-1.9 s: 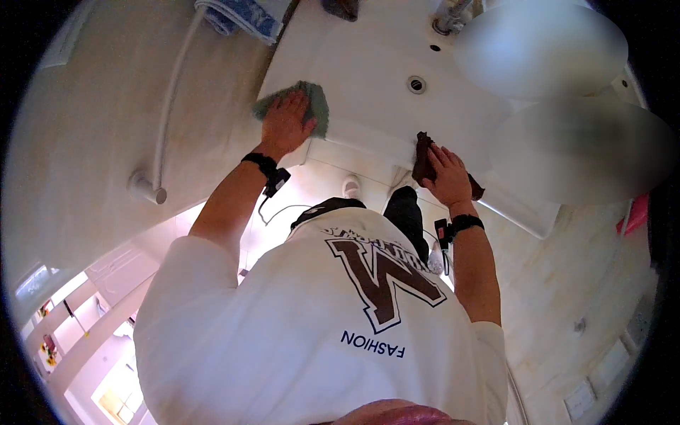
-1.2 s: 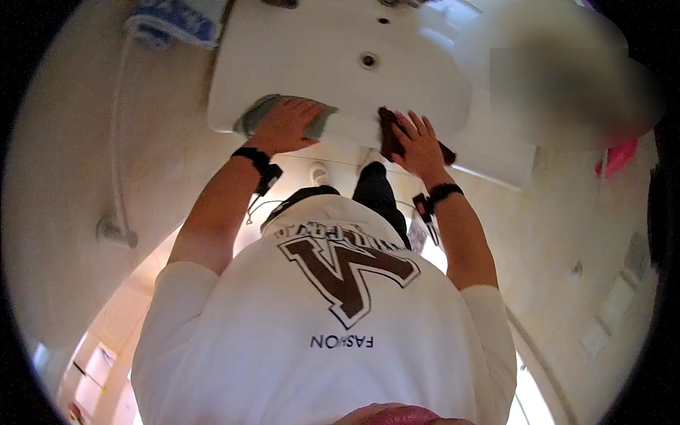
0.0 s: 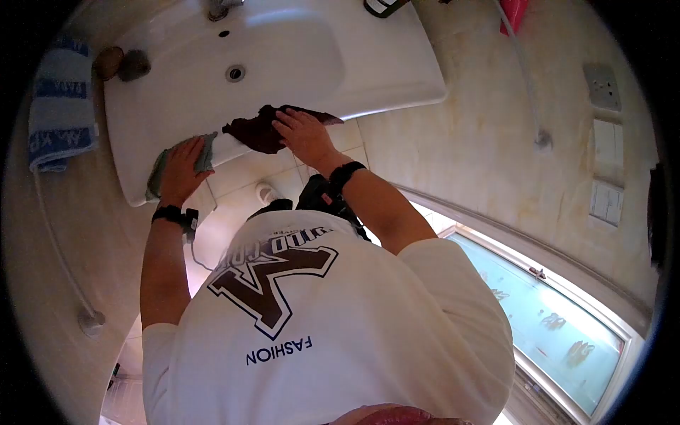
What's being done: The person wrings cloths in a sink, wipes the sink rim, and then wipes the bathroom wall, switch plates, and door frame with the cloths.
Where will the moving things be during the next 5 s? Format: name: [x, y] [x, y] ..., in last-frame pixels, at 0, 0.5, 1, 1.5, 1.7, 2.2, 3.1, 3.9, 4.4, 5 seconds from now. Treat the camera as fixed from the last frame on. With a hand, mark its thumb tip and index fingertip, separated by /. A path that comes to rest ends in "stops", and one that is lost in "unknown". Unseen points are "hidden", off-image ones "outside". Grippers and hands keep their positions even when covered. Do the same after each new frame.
dark brown cloth: [271, 127] [338, 88] [361, 79] [340, 62] [325, 54] [307, 68] [401, 51] [399, 41] [393, 110] [301, 123]
left hand: [209, 171]/[201, 139] [197, 157]/[186, 142] [200, 156]/[191, 141] [201, 162]/[195, 146] [200, 161]/[194, 146] [199, 161]/[193, 146] [197, 163]/[192, 149] [201, 161]/[195, 146] [200, 158]/[193, 151] [200, 157]/[193, 153]
right hand: [283, 141]/[277, 122] [350, 102]/[358, 84] [358, 84]/[370, 59] [333, 60]/[352, 34] [314, 53]/[329, 25] [302, 89]/[295, 62] [389, 55]/[388, 36] [389, 42]/[387, 25] [381, 126]/[378, 114] [305, 150]/[287, 132]

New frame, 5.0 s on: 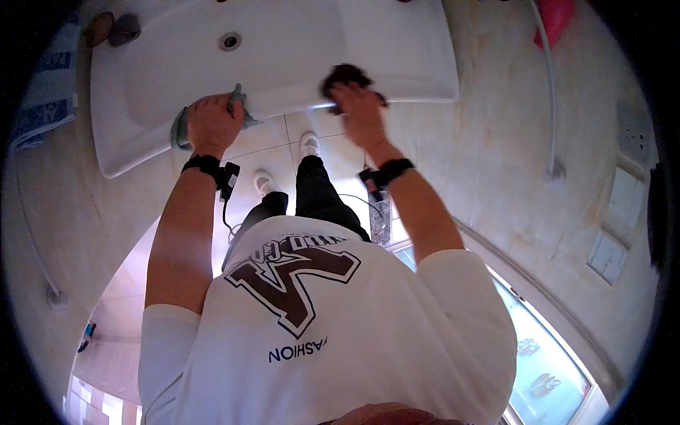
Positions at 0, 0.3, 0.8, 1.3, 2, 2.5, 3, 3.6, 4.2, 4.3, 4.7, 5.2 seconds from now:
green cloth: [212, 118] [211, 117] [212, 117] [241, 105] [148, 150] [224, 125] [139, 153] [133, 145] stops
dark brown cloth: [348, 85] [380, 83] [389, 80] [343, 77] [330, 84] [328, 83] [329, 83] [330, 83] [240, 111] [205, 126] [288, 98] [185, 135]
left hand: [236, 103]/[227, 98] [236, 103]/[227, 98] [233, 106]/[226, 95] [284, 110]/[270, 94] [174, 157]/[155, 139] [226, 134]/[222, 118] [136, 158]/[111, 156] [122, 145]/[112, 156] [125, 144]/[116, 153] stops
right hand: [348, 112]/[334, 91] [373, 104]/[362, 84] [387, 100]/[378, 83] [350, 98]/[332, 76] [332, 101]/[313, 77] [335, 103]/[313, 78] [336, 104]/[314, 77] [339, 107]/[315, 78] [237, 128]/[217, 111] [208, 140]/[189, 127] [312, 116]/[306, 96] [202, 155]/[192, 135]

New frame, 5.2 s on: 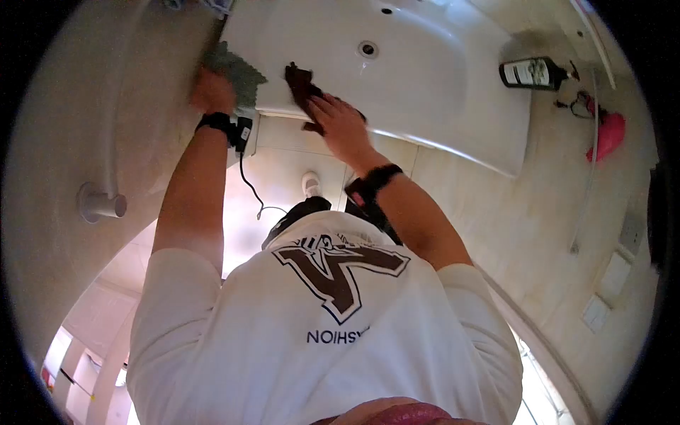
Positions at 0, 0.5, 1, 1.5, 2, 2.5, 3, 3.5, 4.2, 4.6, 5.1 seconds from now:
green cloth: [236, 74] [235, 74] [236, 76] [224, 73] [82, 214] [115, 163] [118, 177] [129, 197] [110, 178] [116, 176] [117, 180]
dark brown cloth: [313, 98] [331, 97] [300, 85] [290, 45] [136, 65] [150, 4] outside [43, 141] hidden hidden hidden
left hand: [224, 71]/[211, 74] [220, 68]/[210, 71] [221, 72]/[210, 69] [219, 87]/[216, 70] [91, 215]/[52, 200] [123, 187]/[92, 153] [120, 181]/[99, 167] [126, 181]/[105, 168] [118, 177]/[87, 168] [120, 179]/[94, 166] [120, 189]/[95, 174]
right hand: [320, 124]/[320, 102] [324, 122]/[318, 97] [308, 114]/[292, 95] [299, 21]/[283, 32] [154, 99]/[129, 65] [146, 41]/[123, 40] outside [57, 188]/[43, 138] unknown

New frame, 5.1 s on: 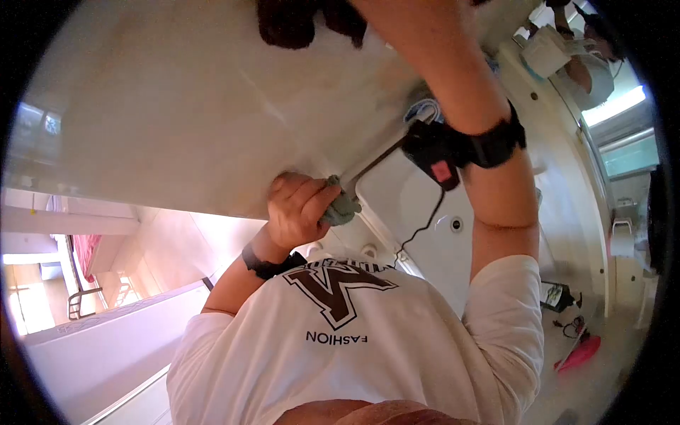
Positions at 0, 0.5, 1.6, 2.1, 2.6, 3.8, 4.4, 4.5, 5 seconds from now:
green cloth: [338, 204] [335, 203] [335, 222] [335, 217] [364, 258] [437, 281] [391, 221] stops
dark brown cloth: [308, 19] [219, 90] [455, 298] [440, 299] [478, 329] [497, 341] [478, 324] [459, 302] [450, 309]
left hand: [325, 205]/[336, 189] [329, 202]/[336, 188] [327, 212]/[338, 207] [326, 211]/[337, 202] [366, 251]/[369, 245] [429, 287]/[445, 278] [382, 228]/[394, 211] [382, 228]/[394, 213] [382, 229]/[390, 216]
right hand: outside [286, 83]/[293, 33] [457, 301]/[461, 303] [453, 294]/[454, 291] [473, 332]/[479, 331] [491, 347]/[497, 343] [472, 333]/[476, 328] [456, 315]/[459, 310] [446, 317]/[450, 311]

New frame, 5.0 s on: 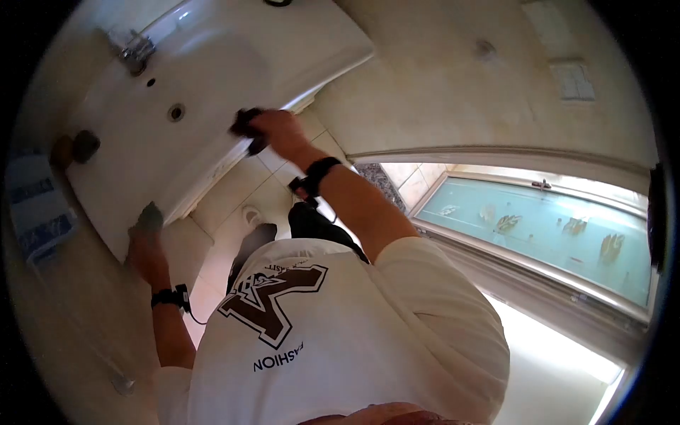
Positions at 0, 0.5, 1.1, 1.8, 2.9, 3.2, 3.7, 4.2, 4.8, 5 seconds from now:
green cloth: [148, 223] [182, 187] [515, 123] [603, 130] [537, 140] [422, 85] [497, 51] outside [477, 23] [511, 58]
dark brown cloth: [250, 127] [561, 180] [581, 164] [581, 179] [549, 174] [549, 179] [554, 189] [560, 191] [553, 194] [548, 191]
left hand: [154, 237]/[138, 230] [177, 191]/[170, 186] [525, 144]/[535, 123] [611, 168]/[623, 152] [533, 152]/[543, 140] [429, 60]/[417, 61] [491, 57]/[497, 47] [465, 12]/[465, 3] [498, 50]/[494, 39] [511, 73]/[521, 60]
right hand: [263, 132]/[254, 127] [567, 186]/[568, 181] [566, 163]/[577, 159] [567, 175]/[587, 175] [542, 161]/[549, 159] [540, 162]/[546, 161] [541, 166]/[553, 175] [554, 169]/[565, 182] [556, 180]/[559, 188] [549, 178]/[556, 189]

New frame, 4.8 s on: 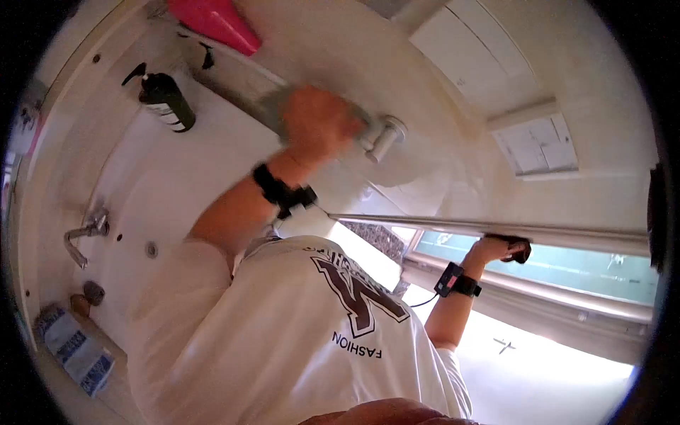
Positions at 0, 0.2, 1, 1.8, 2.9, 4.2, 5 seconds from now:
green cloth: [313, 115] [378, 139] [406, 157] [465, 200] [443, 193] hidden hidden
dark brown cloth: [514, 249] [507, 246] [472, 225] [467, 240] [484, 245] [559, 237] [555, 248]
left hand: [360, 133]/[348, 119] [385, 160]/[392, 135] [403, 101]/[418, 123] [439, 207]/[444, 189] [396, 132]/[422, 140] unknown
right hand: [516, 232]/[525, 236] [506, 231]/[520, 238] [479, 226]/[486, 198] [449, 213]/[470, 192] [492, 224]/[498, 216] [548, 209]/[587, 221] [569, 231]/[592, 249]

